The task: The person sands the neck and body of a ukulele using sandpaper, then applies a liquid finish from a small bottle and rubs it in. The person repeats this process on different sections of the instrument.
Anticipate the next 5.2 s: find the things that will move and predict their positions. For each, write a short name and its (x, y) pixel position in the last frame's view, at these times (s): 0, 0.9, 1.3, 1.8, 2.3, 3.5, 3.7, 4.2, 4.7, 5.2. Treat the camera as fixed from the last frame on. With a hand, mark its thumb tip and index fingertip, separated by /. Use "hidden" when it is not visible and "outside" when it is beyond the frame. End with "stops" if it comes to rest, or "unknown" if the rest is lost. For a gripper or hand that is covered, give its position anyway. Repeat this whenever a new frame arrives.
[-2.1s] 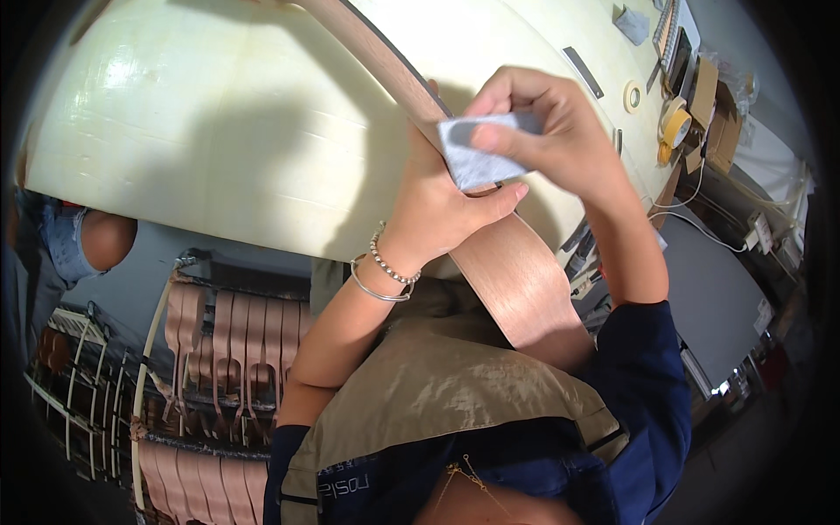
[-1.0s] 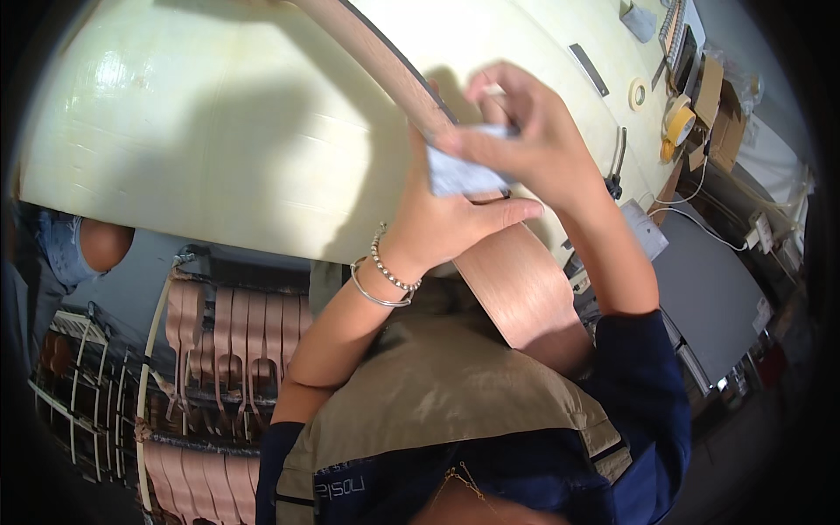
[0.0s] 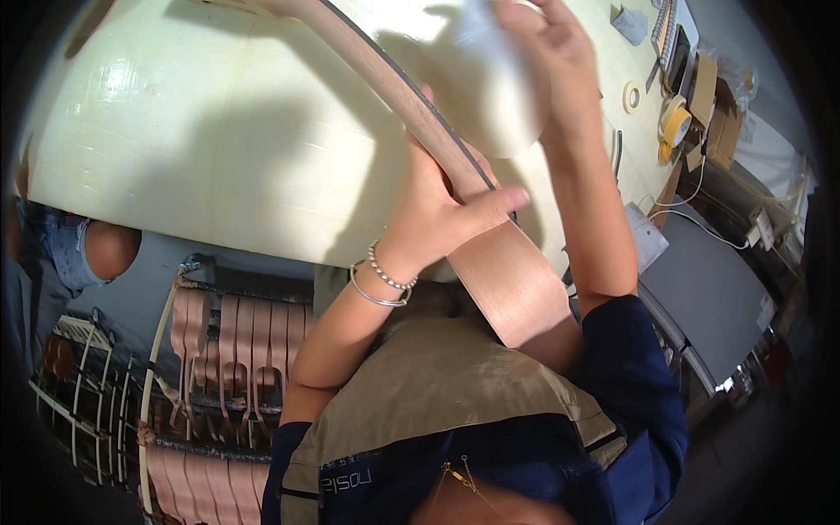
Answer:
folded gray sandpaper: (483, 29) (488, 181) (485, 169) (483, 171) (451, 133) (449, 144) (452, 137) (486, 180) (457, 141) (490, 179)
left hand: (508, 188)/(436, 93) (511, 211)/(452, 128) (518, 202)/(495, 152) (516, 205)/(481, 141) (521, 204)/(472, 126) (519, 211)/(484, 142) (519, 206)/(473, 138) (519, 203)/(462, 132) (519, 215)/(495, 160) (517, 202)/(470, 130)
right hand: (526, 6)/(483, 2) (493, 224)/(469, 163) (492, 192)/(461, 147) (496, 186)/(461, 147) (481, 166)/(442, 123) (478, 178)/(443, 142) (473, 154)/(442, 119) (470, 170)/(486, 130) (446, 136)/(465, 103) (464, 155)/(485, 101)

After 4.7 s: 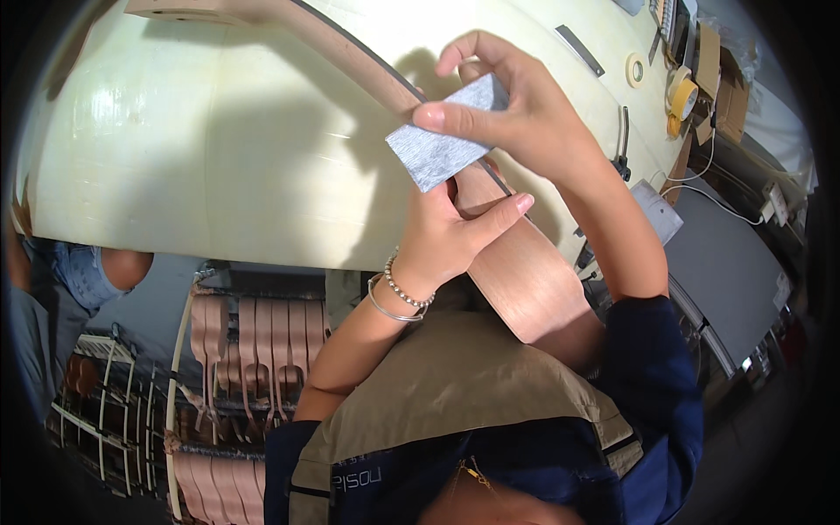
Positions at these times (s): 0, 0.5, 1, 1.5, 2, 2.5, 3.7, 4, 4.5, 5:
unfinished pale wooden ukulele: (500, 244) (499, 245) (501, 244) (504, 241) (490, 232) (502, 225) (488, 219) (506, 222) (514, 219) (517, 221)
folded gray sandpaper: (446, 133) (484, 171) (456, 154) (442, 139) outside stops
small white squeeze bottle: hidden hidden hidden hidden hidden hidden outside outside (543, 119) (547, 122)
left hand: (521, 204)/(492, 147) (518, 191)/(460, 119) (521, 199)/(480, 132) (521, 198)/(473, 123) (468, 132)/(396, 69) (457, 114)/(427, 74) (481, 148)/(411, 86) (515, 170)/(419, 97) (524, 166)/(435, 101) (531, 168)/(459, 115)
right hand: (431, 130)/(450, 92) (452, 149)/(471, 87) (439, 151)/(460, 107) (427, 135)/(439, 86) outside (581, 120)/(586, 90) outside outside (542, 132)/(528, 111) (542, 139)/(536, 113)

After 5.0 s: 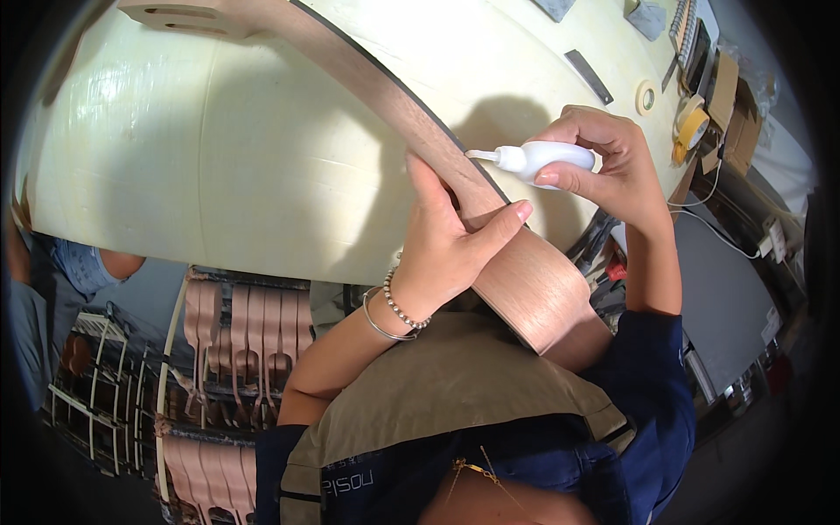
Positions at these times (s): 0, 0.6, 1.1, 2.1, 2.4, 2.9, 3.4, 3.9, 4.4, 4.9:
folded gray sandpaper: (553, 7) (553, 7) (553, 7) (476, 201) (478, 200) (434, 156) (443, 158) (482, 68) (471, 196) (433, 157)
small white squeeze bottle: (546, 161) (545, 107) outside hidden hidden hidden hidden hidden hidden hidden
left hand: (523, 207)/(457, 144) (506, 207)/(419, 123) (513, 209)/(421, 119) (517, 225)/(477, 150) (515, 227)/(458, 150) (518, 221)/(463, 146) (518, 224)/(484, 164) (521, 219)/(450, 139) (516, 218)/(470, 147) (518, 223)/(485, 158)
right hand: (539, 180)/(537, 150) (544, 116)/(537, 89) outside (491, 227)/(451, 191) (484, 223)/(447, 187) (469, 196)/(429, 161) (477, 193)/(427, 167) (512, 85)/(466, 22) (451, 190)/(464, 83) (431, 172)/(442, 79)

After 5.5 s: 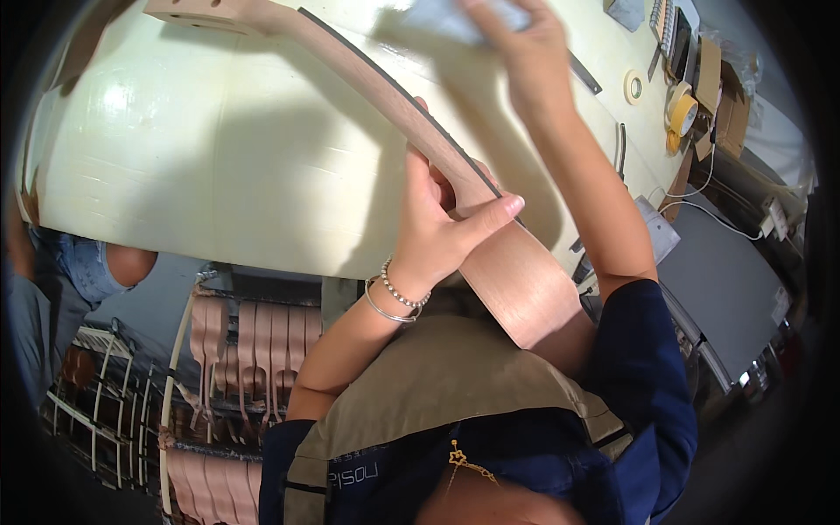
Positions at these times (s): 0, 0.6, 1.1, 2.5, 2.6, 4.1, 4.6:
unfinished pale wooden ukulele: (491, 247) (507, 282) (504, 260) (352, 243) (336, 251) (255, 481) (259, 348)
folded gray sandpaper: (457, 18) (528, 12) stops
left hand: (510, 197)/(437, 111) (494, 181)/(501, 174) (565, 361)/(567, 295) outside/(127, 460) outside/(131, 498) (234, 516)/(216, 511) (244, 365)/(247, 361)
right hand: (479, 16)/outside (623, 204)/(617, 186) (587, 257)/(573, 235) (592, 252)/(545, 221) (580, 250)/(528, 224) (352, 190)/(331, 216) (317, 230)/(319, 228)

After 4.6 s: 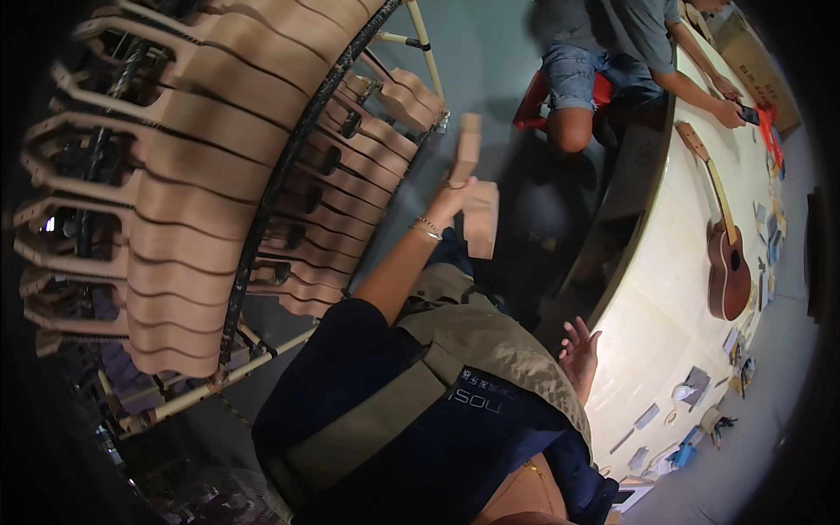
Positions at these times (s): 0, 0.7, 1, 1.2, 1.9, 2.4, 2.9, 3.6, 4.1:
unfinished pale wooden ukulele: (478, 203) (408, 125) (389, 119) (384, 118) (392, 114) hidden hidden hidden hidden
unfinished pale wooden ukulele: hidden hidden hidden hidden (384, 141) (528, 144) (636, 330) (674, 332) (684, 354)
left hand: (475, 181)/(472, 182) (387, 113)/(382, 116) (367, 107)/(364, 114) (364, 107)/(359, 116) (370, 124)/(370, 130) (429, 48)/(446, 71) (661, 179)/(662, 211) (712, 243)/(709, 265) (723, 264)/(715, 280)
right hand: (603, 331)/(578, 318) (537, 270)/(523, 276) (533, 267)/(522, 275) (528, 270)/(519, 278) (506, 264)/(504, 269) (571, 286)/(597, 283) (619, 434)/(620, 404) (596, 461)/(611, 430) (597, 480)/(622, 454)

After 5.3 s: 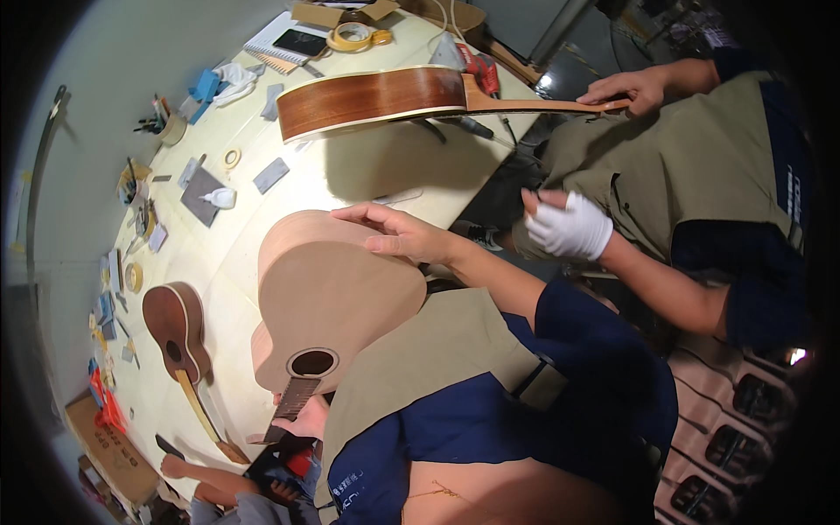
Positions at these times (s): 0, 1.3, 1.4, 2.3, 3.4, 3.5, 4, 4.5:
folded gray sandpaper: (270, 175) (270, 175) (270, 175) (270, 175) (270, 175) (270, 175) (272, 186) (321, 211)
unfinished pale wooden ukulele: (311, 367) (334, 383) (335, 384) (322, 405) (330, 378) (329, 376) (336, 357) (339, 382)
left hand: (270, 422)/(269, 401) (311, 428)/(313, 401) (314, 427)/(316, 398) (342, 443)/(270, 412) (350, 406)/(289, 370) (348, 405)/(287, 369) (347, 395)/(289, 360) (358, 425)/(295, 406)
right hand: (365, 248)/(333, 219) (371, 328)/(309, 286) (367, 341)/(304, 293) (364, 395)/(286, 374) (368, 384)/(304, 357) (368, 368)/(310, 341) (283, 193)/(269, 182) (324, 208)/(317, 204)

